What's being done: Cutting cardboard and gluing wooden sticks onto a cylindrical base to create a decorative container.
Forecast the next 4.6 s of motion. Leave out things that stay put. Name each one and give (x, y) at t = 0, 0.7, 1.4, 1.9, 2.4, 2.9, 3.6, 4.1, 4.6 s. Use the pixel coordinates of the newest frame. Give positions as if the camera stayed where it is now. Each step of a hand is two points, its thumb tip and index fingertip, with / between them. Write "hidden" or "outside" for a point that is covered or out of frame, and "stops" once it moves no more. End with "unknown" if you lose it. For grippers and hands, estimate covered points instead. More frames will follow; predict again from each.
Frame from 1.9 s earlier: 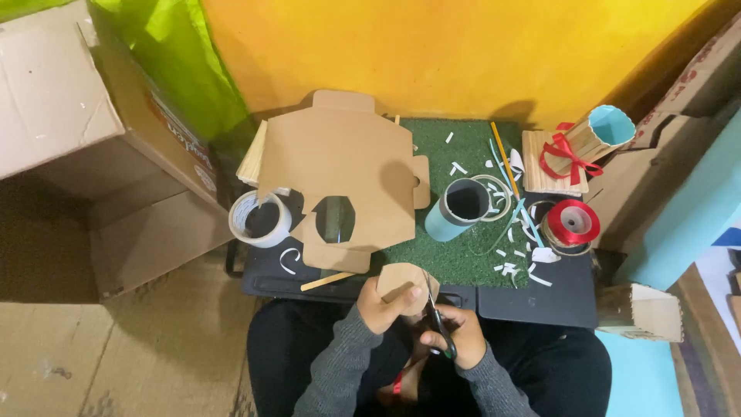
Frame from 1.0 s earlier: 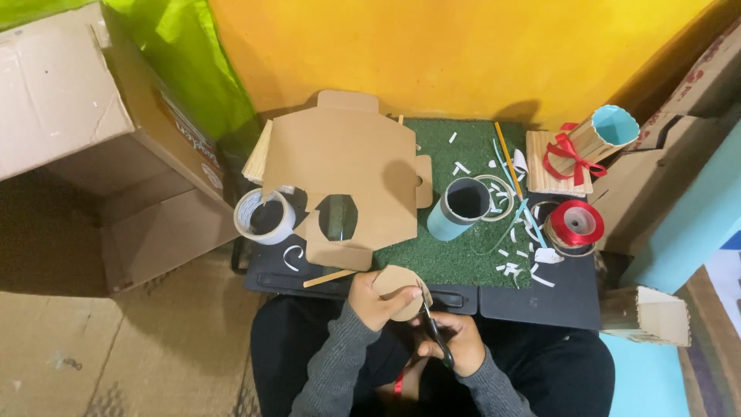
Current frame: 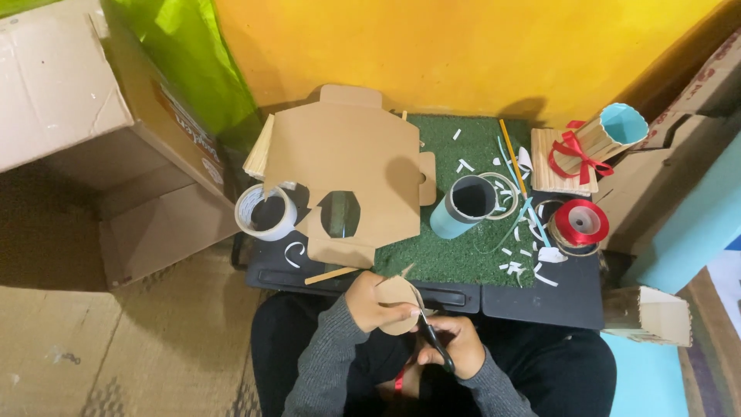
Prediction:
small round cardboard disc: (398, 305) (406, 285) (408, 283) (403, 290) (402, 299) (396, 310) (392, 316) (413, 284) (415, 285)
green and black scissors: (430, 331) (435, 315) (436, 317) (435, 325) (433, 329) (434, 335) (435, 339) (450, 302) (453, 319)
left hand: (408, 313)/(412, 302) (390, 301)/(392, 264) (411, 282)/(409, 278) (410, 291)/(405, 288) (409, 301)/(408, 296) (405, 312)/(401, 308) (401, 324)/(398, 315) (415, 288)/(418, 281) (421, 266)/(421, 275)
right hand: (416, 365)/(414, 331) (421, 343)/(424, 320) (417, 339)/(421, 318) (419, 351)/(420, 328) (419, 355)/(420, 329) (422, 367)/(420, 336) (427, 372)/(424, 342) (433, 321)/(433, 301) (436, 334)/(429, 310)

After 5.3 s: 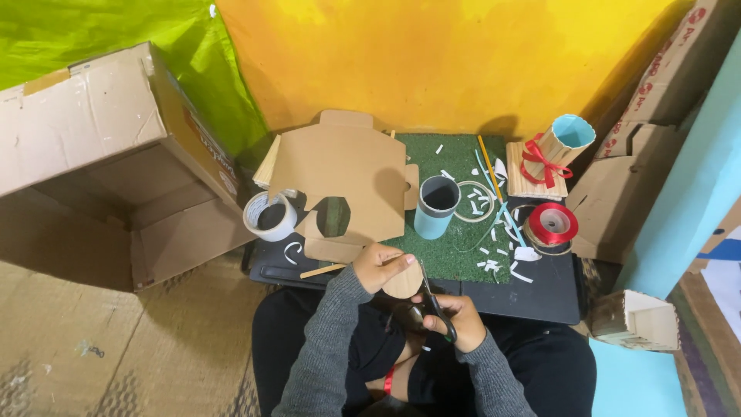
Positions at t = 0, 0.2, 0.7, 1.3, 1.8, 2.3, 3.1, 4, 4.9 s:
small round cardboard disc: (402, 278) (404, 280) (401, 237) (389, 239) (400, 259) (394, 256) hidden hidden hidden
green and black scissors: (434, 302) (435, 305) (483, 243) (498, 210) (458, 222) stops
light blue tube with grey rim: (435, 208) (435, 208) (435, 208) (435, 208) (435, 208) (418, 233) (405, 242) (408, 240) (401, 243)
left hand: (410, 261)/(406, 271) (411, 263)/(410, 271) (391, 236)/(391, 229) (413, 263)/(397, 227) (397, 273)/(383, 245) (382, 262)/(373, 239) (381, 267)/(379, 247) (383, 267)/(381, 250) (391, 272)/(379, 245)
right hand: (420, 322)/(416, 303) (422, 323)/(415, 306) (468, 285)/(492, 232) (485, 257)/(508, 200) (437, 244)/(457, 198) (405, 253)/(439, 218) (390, 261)/(416, 233) (392, 262)/(420, 233) (420, 266)/(436, 228)

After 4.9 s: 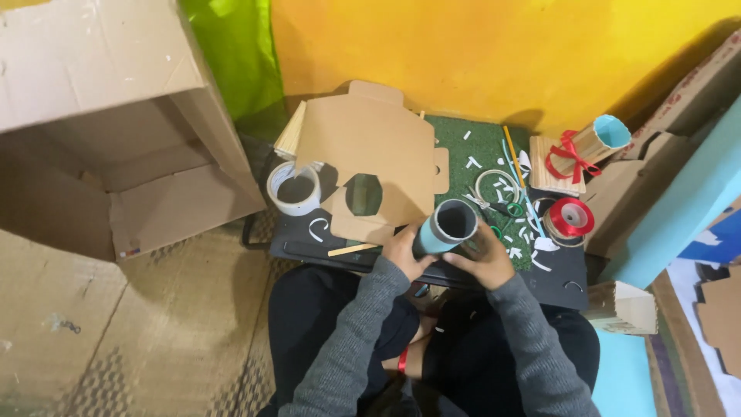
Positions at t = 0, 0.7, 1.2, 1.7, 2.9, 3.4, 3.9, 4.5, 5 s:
light blue tube with grey rim: (443, 229) (432, 231) (430, 233) (441, 233) (467, 199) (474, 208) stops
flat cardboard sheet with cut-out holes: (369, 160) (369, 160) (369, 160) (369, 160) (369, 160) (369, 160) (368, 157) (313, 147) (483, 224)
left hand: (434, 258)/(420, 229) (436, 266)/(414, 226) (439, 261)/(409, 223) (440, 270)/(412, 225) (465, 228)/(439, 194) (441, 234)/(430, 193) (375, 217)/(369, 209) (354, 258)/(347, 252) outside/(543, 411)
right hand: (459, 254)/(478, 219) (491, 271)/(499, 256) (487, 278)/(491, 263) (483, 279)/(487, 265) (480, 282)/(480, 268) (477, 279)/(476, 267) (474, 277)/(473, 266) (450, 284)/(440, 263) (562, 375)/(559, 345)

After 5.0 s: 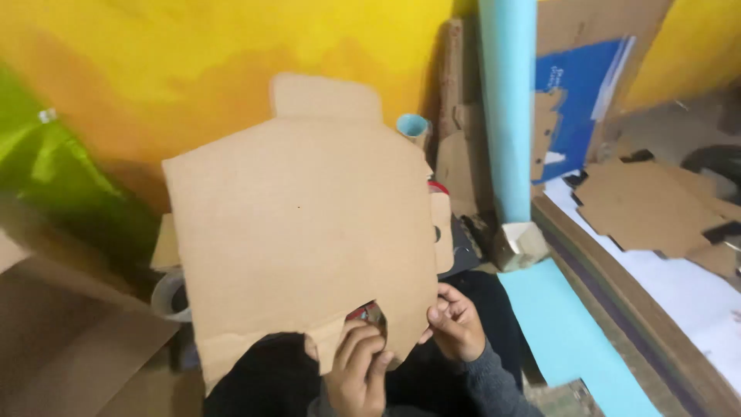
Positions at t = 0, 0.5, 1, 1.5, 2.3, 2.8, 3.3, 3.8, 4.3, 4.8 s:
flat cardboard sheet with cut-out holes: (307, 232) (644, 321) (573, 333) (580, 326) hidden hidden hidden hidden hidden hidden
wooden craft stick: hidden hidden hidden hidden hidden (234, 204) (238, 205) (238, 210) (237, 219) (280, 223)
left hand: (395, 352)/(389, 350) (550, 352)/(556, 347) (522, 367)/(513, 363) (524, 393)/(541, 395) (243, 223)/(238, 222) (243, 230)/(242, 229) (241, 229)/(239, 227) (230, 239)/(230, 236) (228, 245)/(235, 243) (286, 245)/(290, 241)
right hand: (431, 311)/(424, 288) (591, 404)/(604, 401) (554, 391)/(556, 397) (548, 346)/(562, 351) (339, 223)/(348, 174) (354, 239)/(349, 201) (323, 249)/(335, 204) (327, 231)/(339, 199) (327, 231)/(338, 201) (317, 233)/(325, 207)

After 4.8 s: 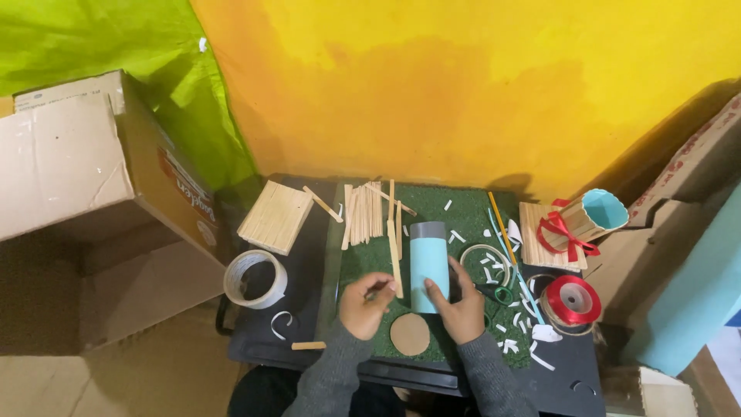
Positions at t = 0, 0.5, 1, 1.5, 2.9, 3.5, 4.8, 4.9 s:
wooden craft stick: (395, 259) (428, 276) (426, 270) (425, 267) (411, 258) (401, 259) (403, 249) (403, 249)
thin roll of white tape: (485, 268) (485, 268) (485, 268) (485, 268) (477, 271) (481, 262) (416, 246) (412, 253)
left hand: (392, 289)/(396, 284) (424, 305)/(417, 293) (426, 299)/(425, 274) (425, 294)/(425, 267) (407, 292)/(411, 267) (401, 286)/(401, 261) (392, 258)/(393, 254) (384, 255)/(390, 254)
right hand: (429, 288)/(450, 259) (435, 281)/(438, 257) (431, 278)/(433, 259) (430, 279)/(433, 261) (495, 278)/(499, 258) (503, 259)/(510, 254) (433, 267)/(440, 243) (429, 265)/(430, 250)

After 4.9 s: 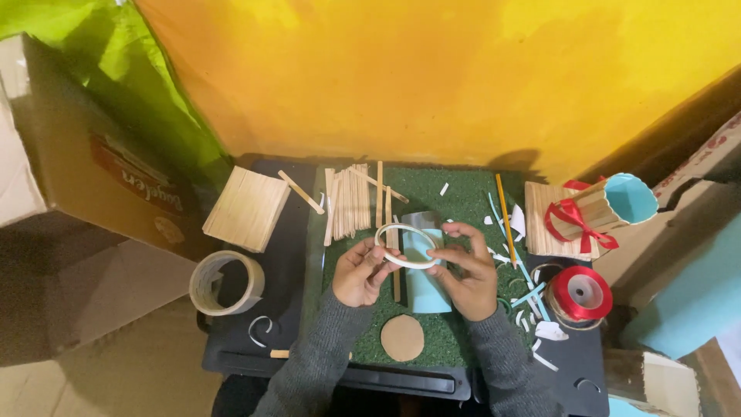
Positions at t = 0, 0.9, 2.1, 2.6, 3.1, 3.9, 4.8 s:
thin roll of white tape: (408, 246) (438, 260) (402, 255) stops
left hand: (375, 247)/(382, 244) (410, 285)/(421, 274) (408, 290)/(422, 268) (405, 292)/(418, 273) (403, 292)/(417, 274) (401, 291)/(414, 272) (410, 284)/(420, 278)
right hand: (427, 265)/(428, 247) (457, 252)/(452, 244) (431, 270)/(433, 258) (429, 273)/(429, 262) (427, 276)/(428, 264) (424, 277)/(427, 263) (428, 279)/(435, 242)

